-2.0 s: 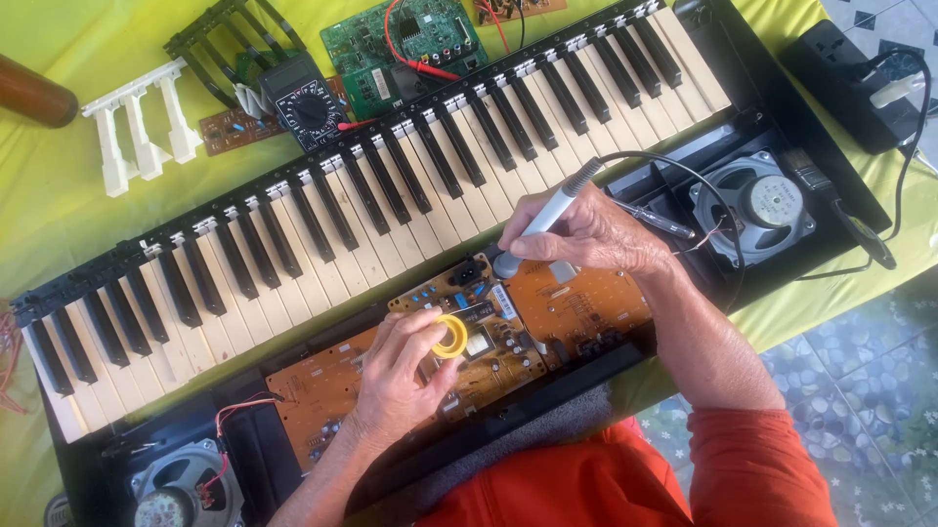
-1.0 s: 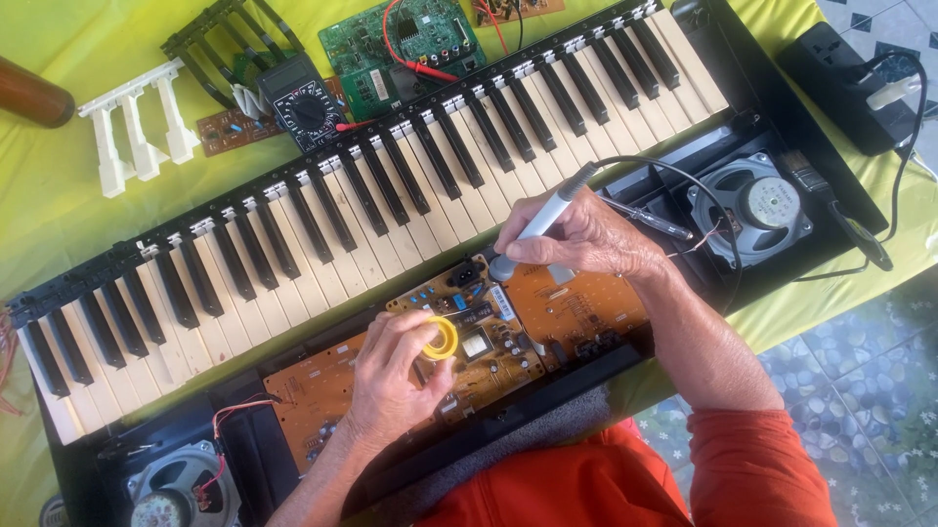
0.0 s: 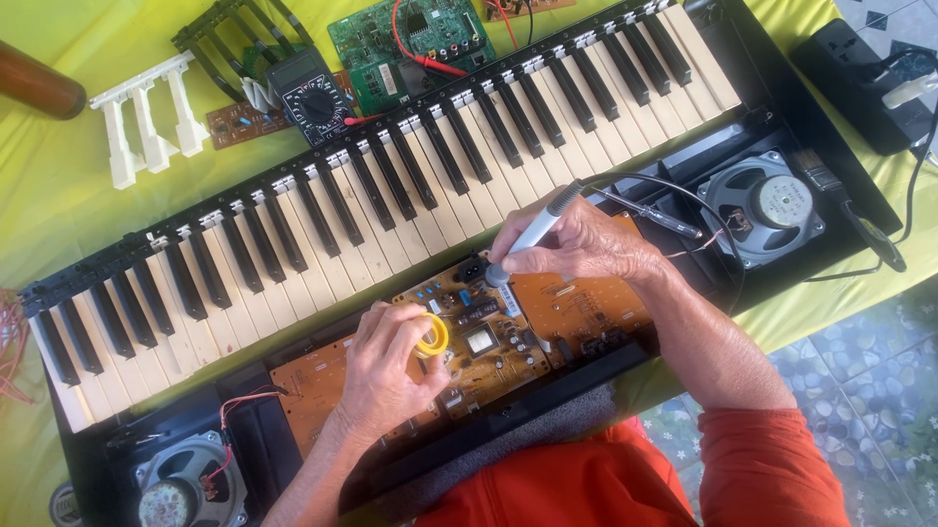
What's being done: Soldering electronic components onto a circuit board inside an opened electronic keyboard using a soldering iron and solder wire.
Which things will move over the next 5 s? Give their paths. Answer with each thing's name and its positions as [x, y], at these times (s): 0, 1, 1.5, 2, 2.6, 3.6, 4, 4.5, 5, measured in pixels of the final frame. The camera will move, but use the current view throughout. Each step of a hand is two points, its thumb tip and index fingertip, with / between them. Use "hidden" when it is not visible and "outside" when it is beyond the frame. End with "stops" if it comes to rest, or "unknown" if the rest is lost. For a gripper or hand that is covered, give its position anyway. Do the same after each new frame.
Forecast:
grey soldering iron: [533, 231] [515, 253] [535, 227] [525, 230] [530, 226] [527, 230] [526, 228] [529, 223] [516, 233]
yellow solder wire spool: [431, 335] [418, 335] [410, 327] [415, 318] [421, 318] [425, 314] [425, 312] [407, 307] [407, 307]
left hand: [434, 348]/[427, 332] [418, 349]/[423, 320] [414, 341]/[409, 307] [420, 327]/[412, 301] [430, 323]/[417, 305] [436, 324]/[417, 300] [431, 327]/[424, 299] [415, 319]/[405, 291] [412, 324]/[403, 291]
right hand: [505, 267]/[492, 259] [489, 288]/[473, 278] [501, 258]/[483, 252] [492, 257]/[474, 248] [509, 252]/[498, 243] [508, 259]/[493, 247] [500, 252]/[485, 245] [506, 244]/[492, 235] [478, 257]/[463, 248]

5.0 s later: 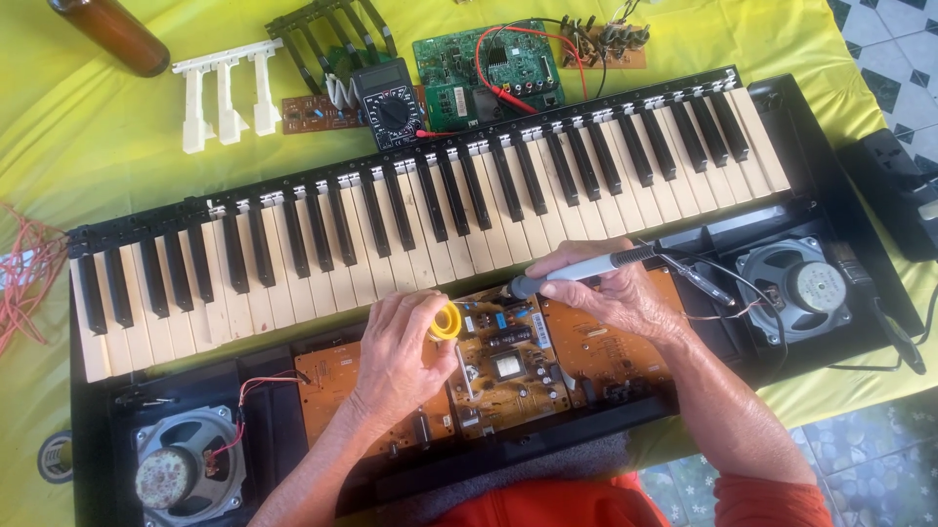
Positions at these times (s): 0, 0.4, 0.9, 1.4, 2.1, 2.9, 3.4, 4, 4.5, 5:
grey soldering iron: [577, 271] [582, 268] [620, 252] [590, 270] [579, 273] [574, 273] [575, 274] [577, 272] [576, 273] [582, 268]
right hand: [537, 286]/[523, 275] [543, 283]/[529, 272] [585, 257]/[571, 252] [557, 282]/[540, 283] [546, 289]/[529, 277] [544, 292]/[528, 276] [544, 293]/[529, 279] [547, 291]/[530, 276] stops

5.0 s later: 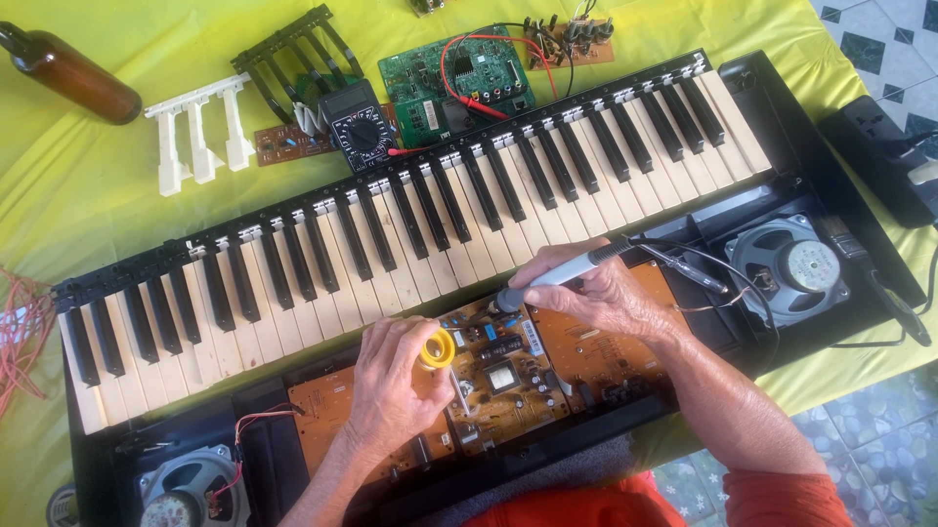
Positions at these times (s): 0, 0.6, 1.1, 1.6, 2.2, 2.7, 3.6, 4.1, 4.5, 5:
grey soldering iron: [557, 275] [553, 277] [565, 272] [569, 272] [569, 271] [567, 275] [569, 273] [563, 281] [523, 317] [504, 355]
yellow solder wire spool: [437, 348] [438, 349] [431, 353] [431, 354] [434, 354] [440, 353] [437, 354] [438, 360] [429, 375] [433, 376]
left hand: [441, 361]/[434, 330] [443, 361]/[438, 331] [438, 364]/[430, 334] [440, 366]/[430, 337] [441, 368]/[432, 335] [447, 364]/[438, 337] [442, 367]/[436, 336] [445, 374]/[441, 343] [430, 392]/[435, 356] [434, 390]/[439, 361]
right hand: [526, 296]/[510, 288] [524, 300]/[506, 290] [532, 293]/[516, 284] [536, 287]/[518, 284] [537, 288]/[520, 284] [536, 292]/[519, 294] [535, 289]/[519, 291] [529, 303]/[512, 301] [487, 331]/[477, 337] [477, 368]/[481, 361]

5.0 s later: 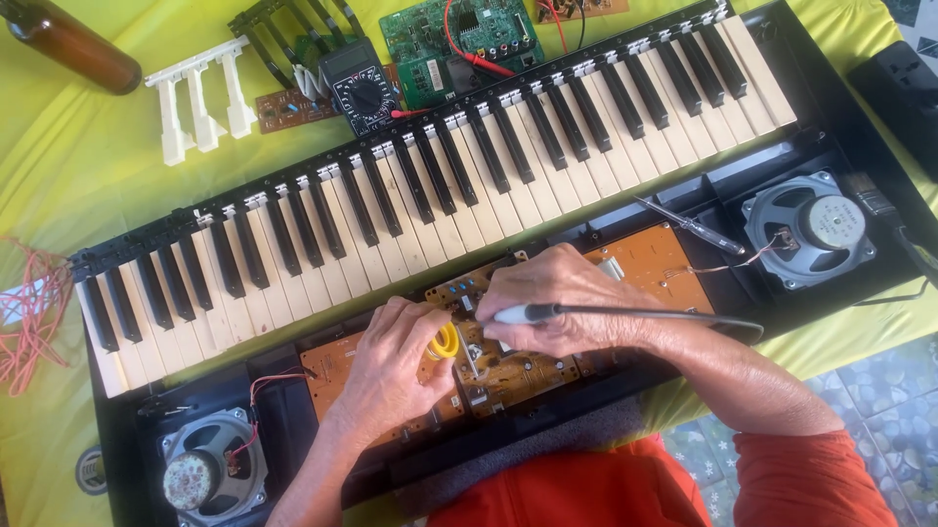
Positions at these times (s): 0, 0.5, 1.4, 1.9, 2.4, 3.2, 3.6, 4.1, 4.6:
grey soldering iron: [513, 315] [504, 318] [518, 289] [517, 290] [518, 291] [522, 284] stops
left hand: [444, 354]/[448, 325] [439, 348]/[434, 316] [452, 350]/[450, 308] [456, 356]/[449, 327] [453, 353]/[448, 322] [459, 352]/[449, 316] stops
right hand: [486, 327]/[490, 322] [472, 350]/[477, 327] [481, 320]/[484, 306] [481, 322]/[489, 306] [480, 319]/[489, 308] [484, 313]/[491, 304] [487, 310]/[496, 303] stops

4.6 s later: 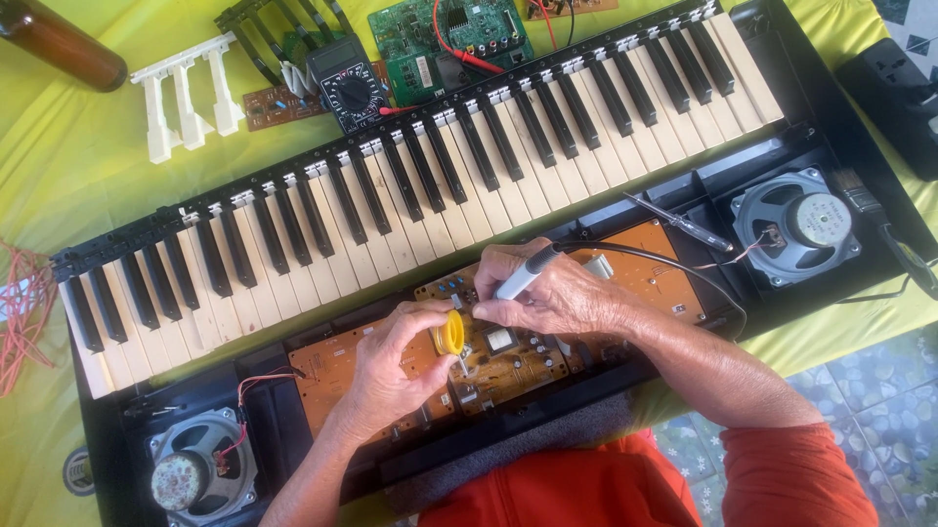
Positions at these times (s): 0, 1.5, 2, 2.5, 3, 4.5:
grey soldering iron: [516, 281] [519, 275] [575, 280] [585, 298] [586, 318] [620, 394]
yellow solder wire spool: [448, 334] [454, 334] [500, 332] [502, 328] [501, 334] [505, 345]
left hand: [455, 353]/[448, 320] [458, 353]/[451, 321] [505, 351]/[500, 314] [503, 346]/[505, 312] [505, 351]/[508, 321] [505, 365]/[514, 338]
right hand: [474, 309]/[487, 305] [483, 307]/[493, 302] [526, 307]/[536, 299] [532, 314]/[539, 306] [532, 329]/[539, 322] [553, 379]/[567, 356]

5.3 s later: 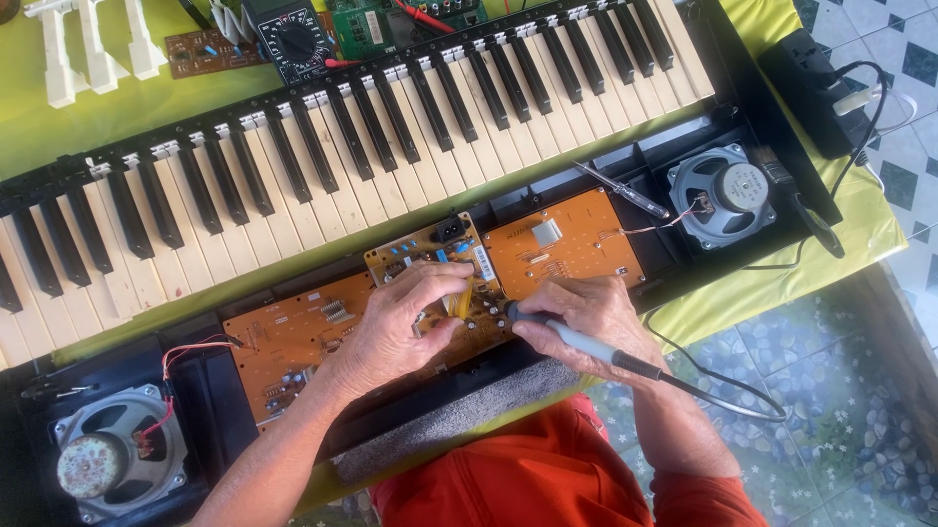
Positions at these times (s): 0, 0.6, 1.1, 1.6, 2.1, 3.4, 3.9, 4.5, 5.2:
grey soldering iron: [575, 338] [575, 338] [573, 349] [601, 345] [617, 344] [606, 360] [610, 356] [610, 359] [606, 363]
left hand: [464, 317]/[471, 292] [466, 321]/[468, 291] [467, 328]/[467, 294] [465, 324]/[465, 288] [461, 315]/[456, 277] [472, 312]/[468, 276] [476, 312]/[472, 276] [481, 320]/[480, 285] [479, 321]/[482, 289]
right hand: [512, 325]/[517, 316] [514, 323]/[519, 318] [512, 337]/[518, 323] [540, 333]/[536, 320] [557, 332]/[554, 318] [555, 337]/[552, 326] [559, 333]/[553, 321] [560, 337]/[555, 328] [552, 342]/[550, 328]

